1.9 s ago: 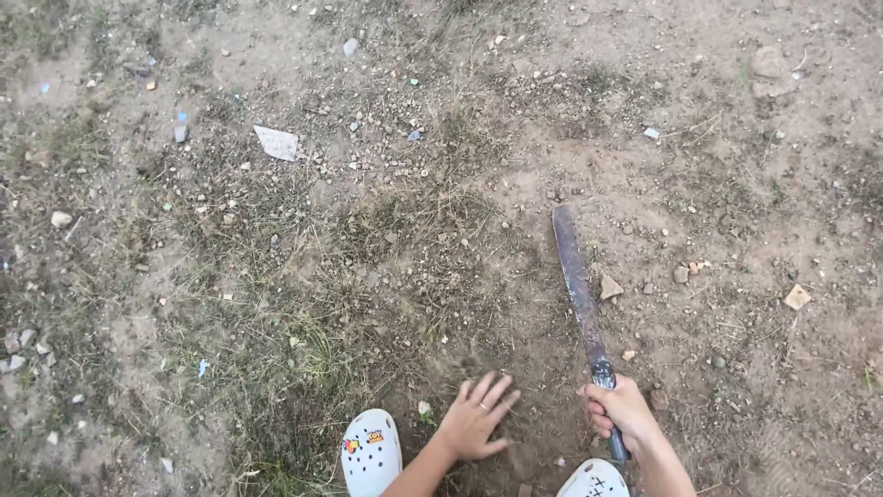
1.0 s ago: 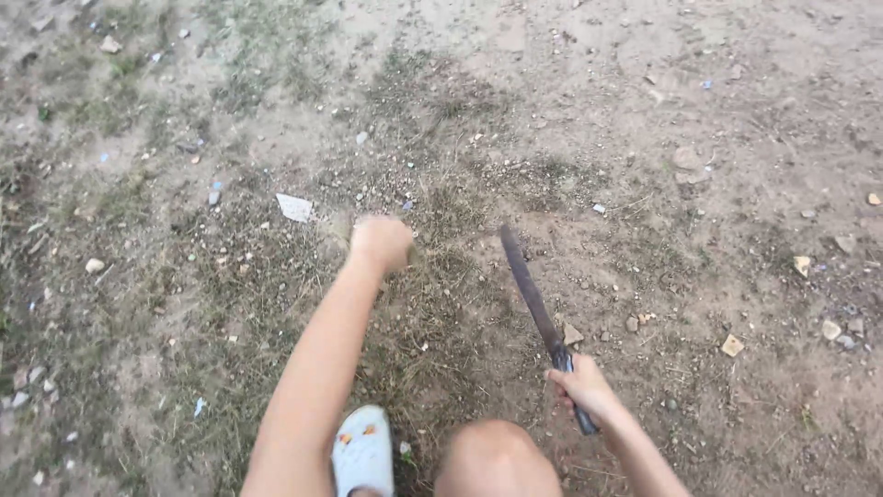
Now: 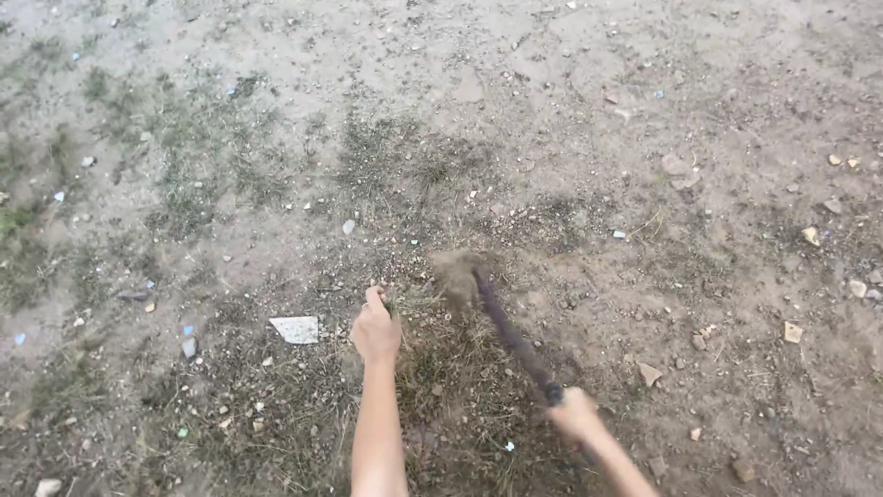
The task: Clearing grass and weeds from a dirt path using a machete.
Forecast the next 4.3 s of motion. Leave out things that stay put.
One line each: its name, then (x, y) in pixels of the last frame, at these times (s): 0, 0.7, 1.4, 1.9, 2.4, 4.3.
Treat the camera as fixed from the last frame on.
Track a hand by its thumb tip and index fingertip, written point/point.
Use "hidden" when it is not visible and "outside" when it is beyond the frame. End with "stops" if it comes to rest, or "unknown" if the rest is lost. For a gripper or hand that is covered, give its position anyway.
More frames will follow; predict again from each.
dark-bladed machete: (534, 370) (522, 356) (533, 429) (573, 387) (571, 346) hidden
clump of green grass: (397, 304) (374, 299) (453, 321) (444, 315) (461, 326) (458, 307)
left hand: (389, 305)/(378, 291) (371, 289)/(349, 278) (459, 328)/(480, 299) (447, 318)/(438, 317) (463, 325)/(453, 324) (466, 314)/(473, 291)
right hand: (544, 408)/(549, 410) (539, 398)/(543, 401) outside/(544, 489) (567, 450)/(573, 452) (555, 413)/(560, 418) unknown

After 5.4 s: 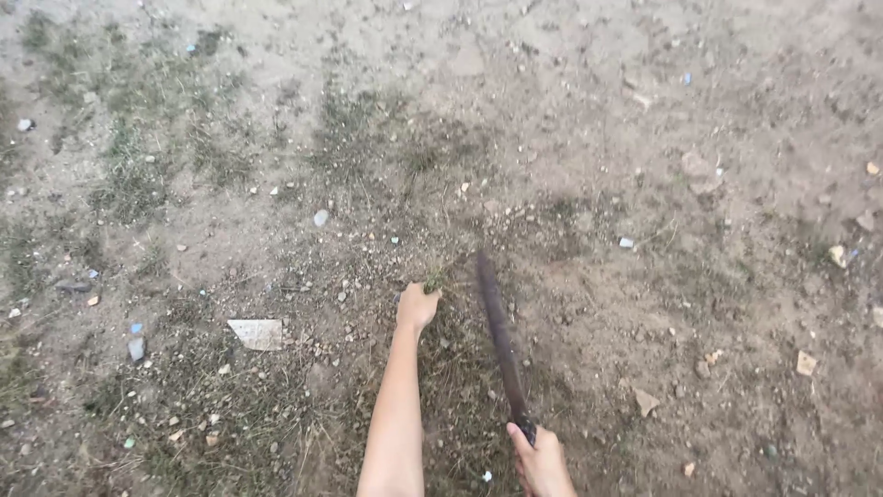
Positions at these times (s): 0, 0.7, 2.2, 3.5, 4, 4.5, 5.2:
dark-bladed machete: (506, 370) (554, 410) (538, 495) (593, 483) (566, 483) (561, 481) (598, 489)
clump of green grass: (432, 286) (361, 300) (489, 363) (498, 378) (507, 375) (497, 361) (506, 381)
left hand: (438, 295)/(431, 295) (390, 304)/(394, 299) (482, 371)/(477, 363) (511, 400)/(537, 381) (495, 375)/(502, 367) (488, 365)/(498, 355) (508, 384)/(520, 373)
right hand: (508, 432)/(518, 454) (556, 472)/(564, 496) outside outside outside outside outside

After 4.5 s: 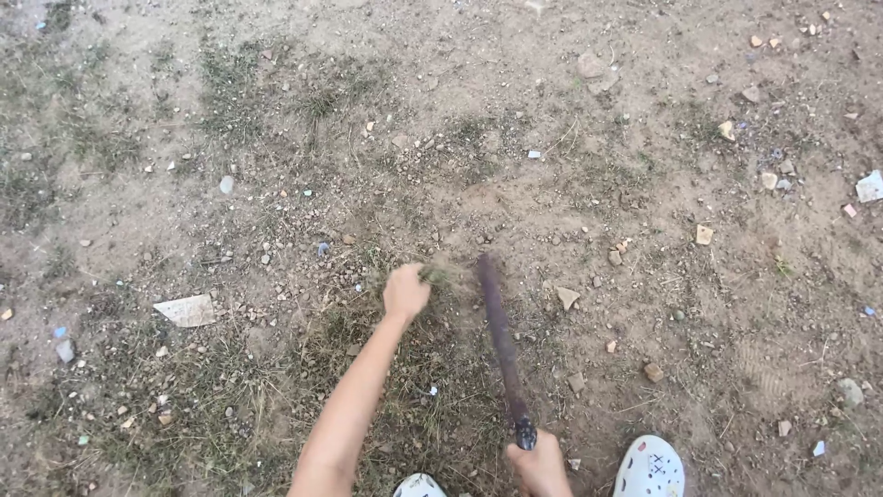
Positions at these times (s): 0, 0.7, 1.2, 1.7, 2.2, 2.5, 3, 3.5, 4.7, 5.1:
dark-bladed machete: (508, 370) (537, 367) (509, 364) (495, 370) (503, 365) (503, 357) (505, 348) (492, 358) (478, 388) (483, 375)
clump of green grass: (430, 276) (441, 292) (441, 286) (450, 281) (415, 255) (434, 289) (419, 301) (423, 280) (415, 278) (356, 253)
left hand: (422, 281)/(431, 271) (443, 294)/(453, 282) (443, 288)/(442, 280) (447, 291)/(441, 283) (425, 264)/(417, 251) (422, 286)/(421, 276) (410, 298)/(430, 267) (418, 290)/(419, 280) (420, 290)/(417, 285) (381, 259)/(379, 256)
right hand: (509, 453)/(518, 452) (530, 430)/(538, 435) (516, 437)/(525, 442) (513, 449)/(524, 452) (519, 434)/(528, 438) (500, 413)/(510, 424) (506, 403)/(515, 419) (489, 412)/(499, 430) (486, 434)/(498, 445) (495, 429)/(506, 438)

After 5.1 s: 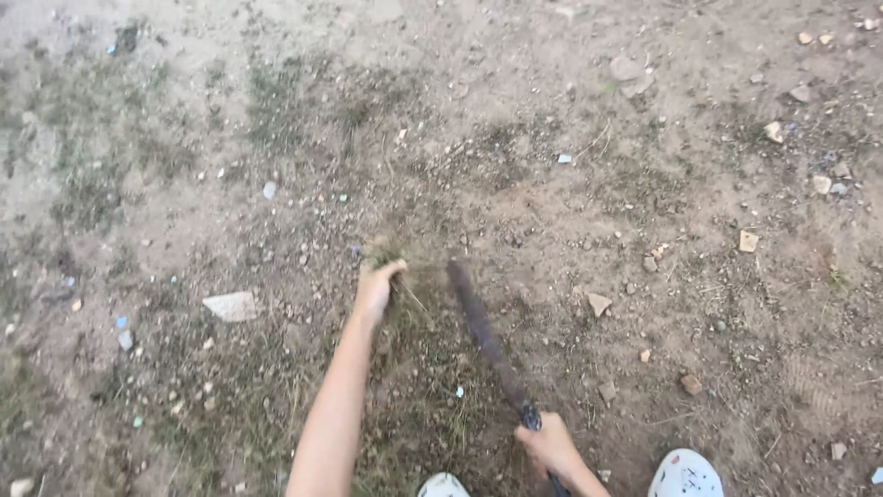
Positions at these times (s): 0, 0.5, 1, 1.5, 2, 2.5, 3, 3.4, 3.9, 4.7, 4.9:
dark-bladed machete: (506, 377) (512, 361) (505, 368) (508, 372) (515, 338) (506, 345) (489, 377) (487, 373) (512, 344) (484, 379) (478, 377)
clump of green grass: (382, 257) (289, 282) (378, 302) (398, 317) (393, 319) (369, 315) (359, 301) (352, 299) (346, 296) stops
left hand: (405, 263)/(404, 260) (310, 303)/(300, 278) (385, 320)/(365, 293) (412, 335)/(425, 286) (374, 332)/(374, 311) (364, 331)/(363, 318) (360, 310)/(346, 297) (352, 302)/(338, 291) stops
right hand: (519, 430)/(531, 440) (520, 415)/(532, 423) (514, 419)/(526, 428) (519, 418)/(534, 429) (517, 383)/(531, 396) (525, 380)/(538, 400) (517, 419)/(528, 423) (512, 426)/(521, 429) (515, 416)/(523, 419) (505, 422)/(512, 421) (504, 427)/(514, 429)

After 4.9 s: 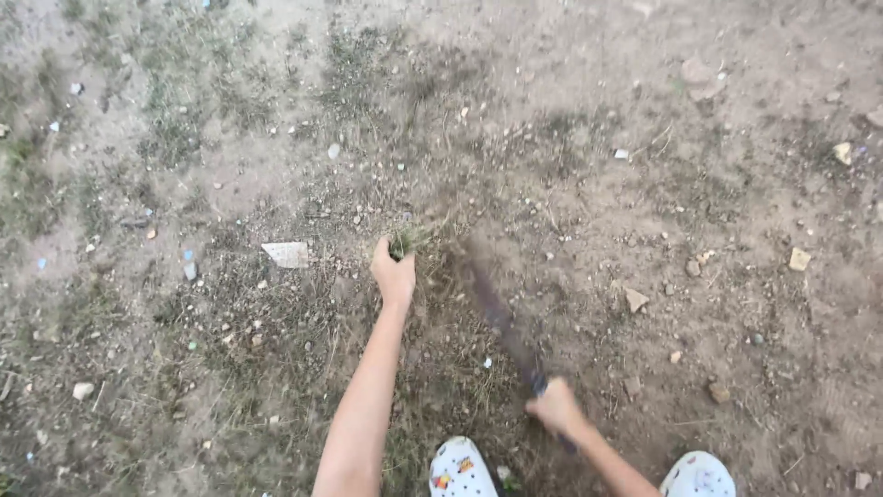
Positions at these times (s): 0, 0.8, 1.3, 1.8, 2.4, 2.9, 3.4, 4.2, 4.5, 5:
dark-bladed machete: (517, 348) (536, 356) (564, 348) (549, 357) (523, 363) (536, 337) (525, 318) (505, 326) (536, 291) (473, 334)
clump of green grass: (404, 243) (464, 248) (457, 284) (414, 222) (422, 228) (376, 247) (365, 269) (351, 273) (351, 267) (347, 273)
left hand: (409, 252)/(400, 241) (468, 260)/(450, 232) (445, 285)/(457, 271) (412, 231)/(410, 228) (423, 237)/(417, 231) (389, 238)/(379, 238) (380, 263)/(365, 262) (361, 267)/(350, 268) (362, 262)/(352, 263) (357, 267)/(346, 268)
right hand: (536, 398)/(547, 401) (553, 410)/(563, 412) (569, 406)/(580, 411) (565, 408)/(575, 413) (537, 411)/(546, 413) (548, 390)/(554, 393) (525, 390)/(532, 392) (514, 377)/(520, 387) (515, 370)/(520, 372) (495, 365)/(501, 367)

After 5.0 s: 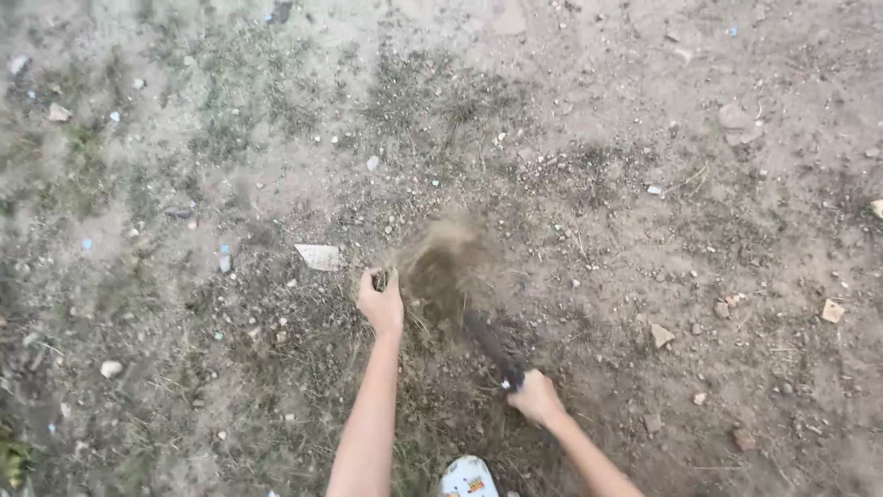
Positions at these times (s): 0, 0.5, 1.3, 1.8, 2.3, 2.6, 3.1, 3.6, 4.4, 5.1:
dark-bladed machete: (495, 353) (507, 347) (525, 368) (523, 364) (629, 340) (662, 292) (741, 300) (867, 293) (702, 328) (838, 295)
clump of green grass: (382, 277) (363, 283) (388, 246) (431, 256) (445, 321) (425, 317) (449, 234) (703, 304) (675, 333) (675, 333)
left hand: (392, 273)/(381, 272) (375, 275)/(363, 276) (396, 233)/(386, 227) (440, 255)/(431, 227) (449, 335)/(453, 305) (424, 329)/(430, 305) (488, 263)/(493, 226) (763, 346)/(752, 289) (740, 164)/(731, 152) (716, 157)/(713, 147)
right hand: (514, 388)/(520, 391) (526, 404)/(527, 401) (547, 422)/(556, 424) (560, 423)/(570, 417) (667, 381)/(675, 375) (709, 330)/(717, 330) (812, 342)/(814, 335) (870, 360)/outside (716, 369)/(731, 376) (809, 332)/(813, 339)

